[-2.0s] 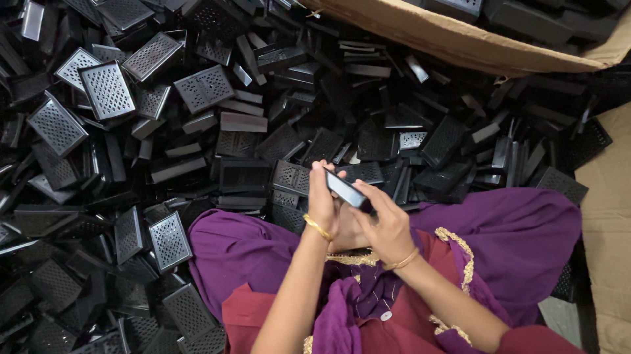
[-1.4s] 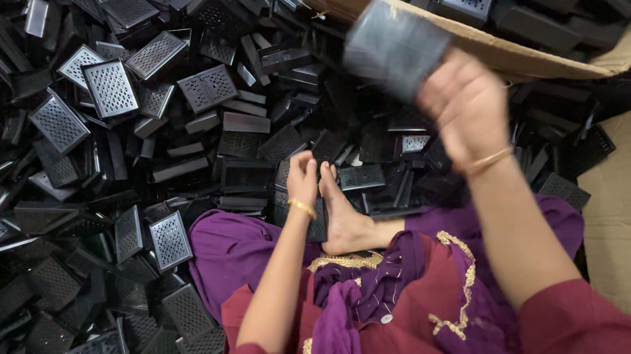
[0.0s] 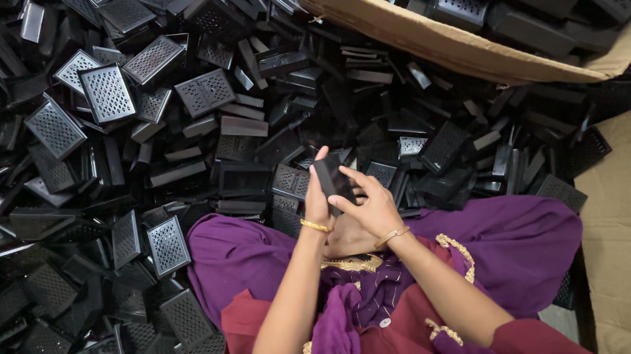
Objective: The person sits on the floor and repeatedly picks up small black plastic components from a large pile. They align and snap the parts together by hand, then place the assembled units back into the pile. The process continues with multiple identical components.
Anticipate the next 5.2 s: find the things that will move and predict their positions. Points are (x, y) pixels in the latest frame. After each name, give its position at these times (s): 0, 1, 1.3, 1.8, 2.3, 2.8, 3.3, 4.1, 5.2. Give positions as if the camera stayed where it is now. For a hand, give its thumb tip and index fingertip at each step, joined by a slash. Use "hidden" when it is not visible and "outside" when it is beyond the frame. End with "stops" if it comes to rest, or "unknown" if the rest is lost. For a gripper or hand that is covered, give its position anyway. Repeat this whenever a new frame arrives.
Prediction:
black plastic case: (333, 182) (342, 184) (342, 188) (341, 185) (346, 191) hidden hidden hidden hidden
left hand: (310, 168)/(324, 149) (318, 167)/(334, 149) (321, 169)/(333, 155) (314, 172)/(328, 162) (319, 181)/(327, 171) (313, 183)/(325, 176) (330, 194)/(336, 189) (338, 168)/(343, 160) (402, 133)/(389, 135)
right hand: (333, 204)/(342, 167) (340, 205)/(352, 171) (346, 204)/(350, 173) (357, 206)/(358, 181) (359, 215)/(363, 194) (456, 72)/(449, 44) (440, 103)/(443, 73) (383, 197)/(382, 186) (418, 199)/(422, 175)

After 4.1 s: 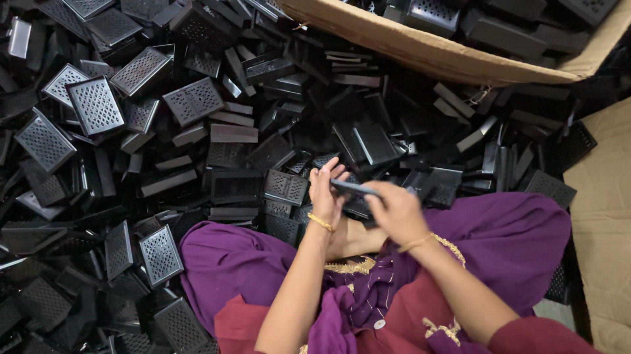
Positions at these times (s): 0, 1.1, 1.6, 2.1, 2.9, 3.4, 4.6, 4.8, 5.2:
large cardboard box: (463, 37) (463, 37) (463, 37) outside (448, 19) stops
black plastic case half: hidden (385, 135) (375, 134) (353, 157) (332, 170) (351, 176) (332, 187) (331, 187) (347, 44)
black plastic case half: hidden (402, 190) (430, 116) outside (435, 113) (362, 179) (334, 182) (332, 182) (348, 44)
left hand: (325, 169)/(330, 161) (388, 132)/(377, 135) (386, 129)/(368, 118) (339, 135)/(341, 129) (300, 151)/(324, 132) (343, 184)/(351, 148) (297, 173)/(313, 161) (294, 173)/(309, 159) (277, 178)/(294, 170)
right hand: (368, 196)/(367, 185) (406, 198)/(409, 174) (412, 132)/(437, 80) (440, 2)/outside (408, 138)/(434, 83) (347, 206)/(365, 156) (361, 204)/(351, 175) (358, 203)/(347, 176) (371, 91)/(372, 75)

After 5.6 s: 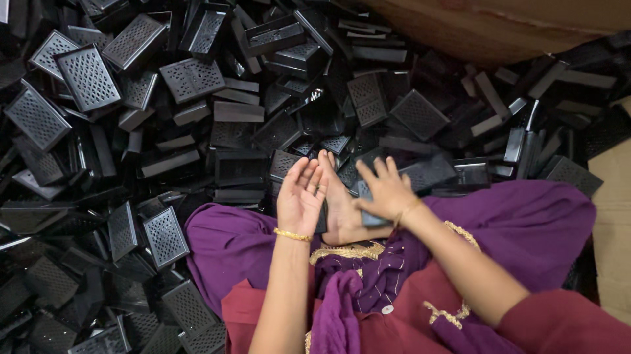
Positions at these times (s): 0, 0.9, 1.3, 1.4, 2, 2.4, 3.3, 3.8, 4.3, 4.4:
black plastic case half: hidden (356, 229) (334, 173) (315, 169) (288, 181) (288, 183) (339, 193) (352, 198) stops
black plastic case half: hidden hidden hidden hidden hidden hidden (410, 160) (374, 189) stops
left hand: (293, 169)/(304, 160) (345, 226)/(348, 200) (306, 173)/(307, 159) (290, 169)/(294, 155) (259, 166)/(275, 150) (258, 168)/(276, 152) (300, 166)/(334, 151) (326, 163)/(358, 154) (329, 163)/(358, 150) (333, 164)/(361, 151)
right hand: (355, 200)/(357, 156) (371, 174)/(359, 162) (376, 86)/(377, 73) (375, 78)/(376, 59) (347, 43)/(339, 6) (364, 90)/(341, 63) (429, 165)/(429, 141) (378, 212)/(380, 187) (362, 208)/(386, 163) (361, 209)/(381, 167)

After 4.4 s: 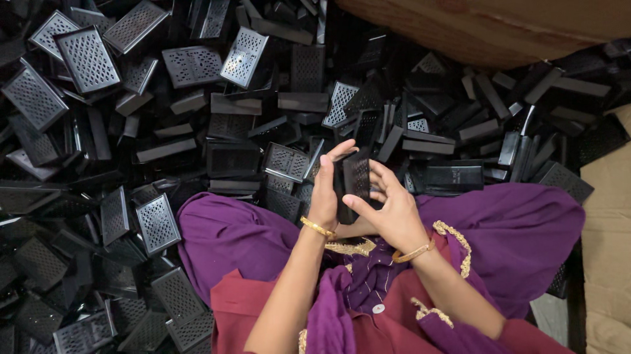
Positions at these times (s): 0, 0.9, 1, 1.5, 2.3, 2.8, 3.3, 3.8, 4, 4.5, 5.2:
black plastic case half: (344, 190) (347, 210) (346, 207) (333, 175) hidden hidden hidden hidden hidden hidden hidden
black plastic case half: (358, 179) (352, 209) (351, 206) (336, 172) hidden hidden hidden hidden hidden hidden hidden
black plastic case half: hidden hidden hidden hidden (314, 127) (327, 169) (337, 176) (344, 180) (345, 179) (334, 180) outside
black plastic case half: hidden hidden hidden hidden (396, 111) (345, 171) (354, 168) (352, 176) (352, 175) (338, 179) outside
left hand: (322, 155)/(351, 144) (333, 158)/(349, 177) (324, 153)/(339, 175) (289, 140)/(306, 142) (309, 134)/(301, 110) (305, 141)/(325, 126) (313, 147)/(344, 135) (321, 150)/(352, 134) (320, 153)/(352, 138) (310, 141)/(330, 159) (274, 122)/(263, 107)
right hand: (348, 201)/(370, 161) (356, 217)/(344, 193) (350, 221)/(343, 192) (346, 184)/(360, 170) (417, 113)/(421, 100) (342, 186)/(347, 170) (342, 185)/(372, 143) (341, 195)/(364, 146) (342, 199)/(360, 149) (335, 209)/(341, 170) (417, 17)/(436, 26)

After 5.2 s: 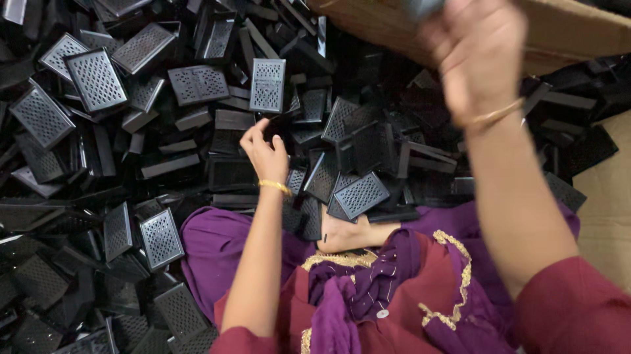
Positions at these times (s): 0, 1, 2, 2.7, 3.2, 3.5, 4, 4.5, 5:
black plastic case half: (280, 129) (313, 183) (334, 189) (325, 203) (348, 112) hidden hidden hidden hidden
black plastic case half: hidden (333, 180) (343, 185) (329, 200) (350, 112) hidden hidden hidden hidden
black plastic case half: hidden (271, 133) (271, 133) (271, 133) (271, 133) (273, 133) (278, 166) (335, 176) (342, 183)
black plastic case half: hidden (361, 157) (361, 157) (361, 157) (361, 157) (361, 157) (359, 154) (348, 175) (353, 181)
left hand: (278, 137)/(268, 123) (289, 156)/(304, 141) (308, 157)/(339, 146) (299, 159)/(313, 176) (267, 148)/(272, 148) (268, 135)/(235, 116) (252, 159)/(260, 133) (315, 160)/(338, 140) (321, 163)/(343, 136)
right hand: (417, 43)/(435, 50) (341, 191)/(351, 177) (339, 214)/(349, 175) (341, 220)/(332, 203) (374, 127)/(386, 127) (375, 139)/(362, 121) (360, 179)/(368, 136) (336, 200)/(360, 167) (341, 209)/(361, 173)

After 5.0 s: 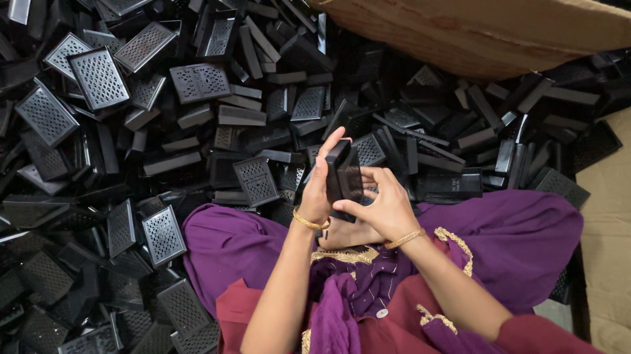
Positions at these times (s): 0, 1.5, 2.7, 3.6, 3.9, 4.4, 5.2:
black plastic case half: hidden hidden (298, 179) (334, 186) (338, 191) (342, 197) (334, 198)
black plastic case half: hidden (362, 153) (359, 162) (346, 182) (348, 187) (348, 196) (337, 195)
left hand: (317, 159)/(340, 133) (301, 156)/(316, 152) (276, 161)/(276, 150) (314, 161)/(333, 142) (318, 162)/(339, 142) (326, 165)/(353, 158) (290, 152)/(317, 172)
right hand: (339, 205)/(358, 170) (346, 196)/(351, 171) (378, 166)/(354, 144) (336, 208)/(352, 167) (338, 214)/(355, 175) (343, 226)/(349, 191) (339, 221)/(348, 206)

